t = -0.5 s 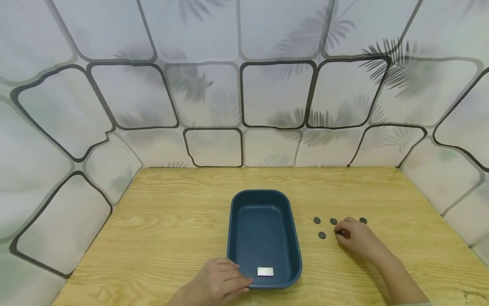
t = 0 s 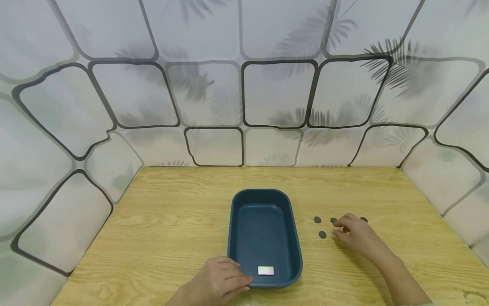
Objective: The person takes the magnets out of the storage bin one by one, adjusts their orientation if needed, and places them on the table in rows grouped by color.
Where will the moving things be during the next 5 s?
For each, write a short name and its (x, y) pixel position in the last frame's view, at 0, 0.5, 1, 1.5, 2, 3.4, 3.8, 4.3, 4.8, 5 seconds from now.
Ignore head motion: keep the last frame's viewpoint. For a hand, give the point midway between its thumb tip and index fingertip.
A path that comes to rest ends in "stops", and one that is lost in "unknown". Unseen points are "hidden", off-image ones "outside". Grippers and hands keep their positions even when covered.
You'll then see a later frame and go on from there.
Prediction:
silver rectangular magnet: (266, 270) (266, 270) (266, 270) (266, 270) (264, 270) hidden (264, 256) (265, 254) (263, 252) (266, 243)
right hand: (332, 231) (317, 229) (294, 240) (270, 258) (264, 269) (264, 258) (267, 256) (268, 254) (268, 252) (269, 244)

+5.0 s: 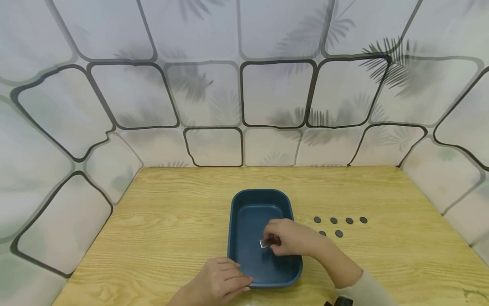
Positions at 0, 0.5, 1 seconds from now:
silver rectangular magnet: (267, 243) (288, 217) hidden
right hand: (269, 244) (290, 220) unknown

